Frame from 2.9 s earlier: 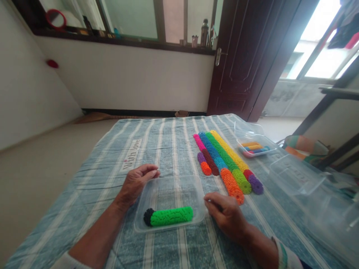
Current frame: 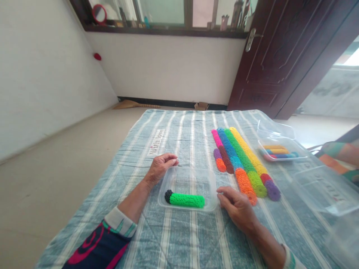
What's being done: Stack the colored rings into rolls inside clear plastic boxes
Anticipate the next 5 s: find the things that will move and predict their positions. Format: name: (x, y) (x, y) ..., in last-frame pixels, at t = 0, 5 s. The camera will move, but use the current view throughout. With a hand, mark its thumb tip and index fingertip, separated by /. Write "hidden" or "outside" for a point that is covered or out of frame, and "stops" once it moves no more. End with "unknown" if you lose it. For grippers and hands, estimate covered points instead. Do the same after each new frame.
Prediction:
left hand: (178, 160)/(177, 158) (213, 132)/(211, 129)

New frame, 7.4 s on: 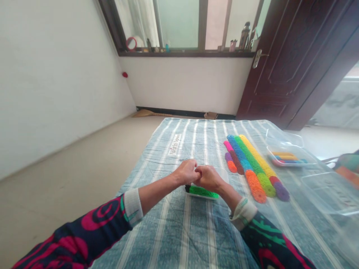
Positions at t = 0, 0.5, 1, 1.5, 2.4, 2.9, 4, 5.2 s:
small stack of pink rings: hidden (197, 177) (197, 177) (195, 177) (191, 179) (190, 180) (191, 181) (193, 182)
left hand: (198, 176)/(199, 171) (185, 186)/(192, 185) (183, 188)/(190, 188) (183, 186)/(190, 188) (184, 181)/(191, 183) (185, 181)/(189, 185) (186, 181)/(191, 184) (190, 182)/(192, 187)
right hand: (196, 179)/(196, 181) (197, 182)/(193, 180) (196, 182)/(194, 180) (190, 183)/(192, 182) (193, 183)/(193, 184) (192, 184)/(191, 183) (195, 182)/(189, 180) (198, 180)/(188, 174)

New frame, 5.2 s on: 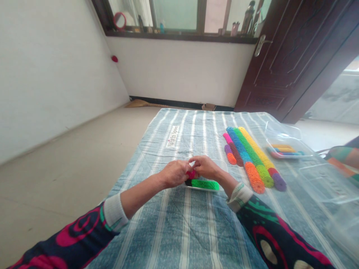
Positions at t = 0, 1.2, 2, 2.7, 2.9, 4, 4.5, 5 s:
right hand: (196, 172)/(186, 167) (195, 170)/(188, 167) (196, 173)/(194, 173) (199, 174)/(197, 175) (195, 175)/(195, 177) (194, 172)/(189, 171) stops

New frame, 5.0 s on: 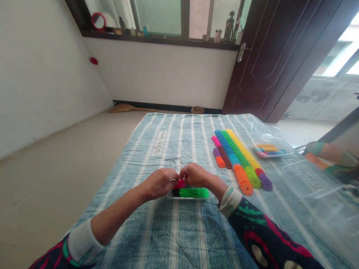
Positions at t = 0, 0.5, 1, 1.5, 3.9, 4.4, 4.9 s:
left hand: (176, 181)/(177, 186) (176, 181)/(176, 186) (175, 178)/(176, 184) (184, 160)/(184, 164) (214, 134)/(211, 134) (211, 134)/(209, 133) (211, 137)/(209, 135)
right hand: (182, 183)/(180, 182) (182, 183)/(179, 183) (190, 171)/(184, 171) (230, 188)/(227, 191) unknown

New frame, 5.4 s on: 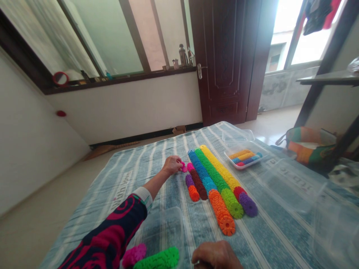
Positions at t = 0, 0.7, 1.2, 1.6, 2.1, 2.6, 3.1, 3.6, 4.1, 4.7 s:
small stack of pink rings: (183, 166) (151, 222) outside outside outside outside outside outside outside outside
left hand: (185, 162)/(183, 163) (163, 211)/(161, 204) (138, 249)/(143, 224) (130, 249)/(133, 222) (142, 249)/(145, 236) (132, 256)/(141, 247) (132, 267)/(145, 233) (139, 264)/(151, 234) (138, 268)/(153, 245) (137, 264)/(152, 248)
right hand: (197, 267)/(191, 267) (201, 263)/(195, 265) (145, 248)/(134, 247) (134, 250)/(135, 245) (148, 251)/(147, 255) (147, 262)/(149, 263) (145, 264)/(148, 264) (150, 265)/(146, 263) (157, 254)/(142, 260) (164, 247)/(147, 253)

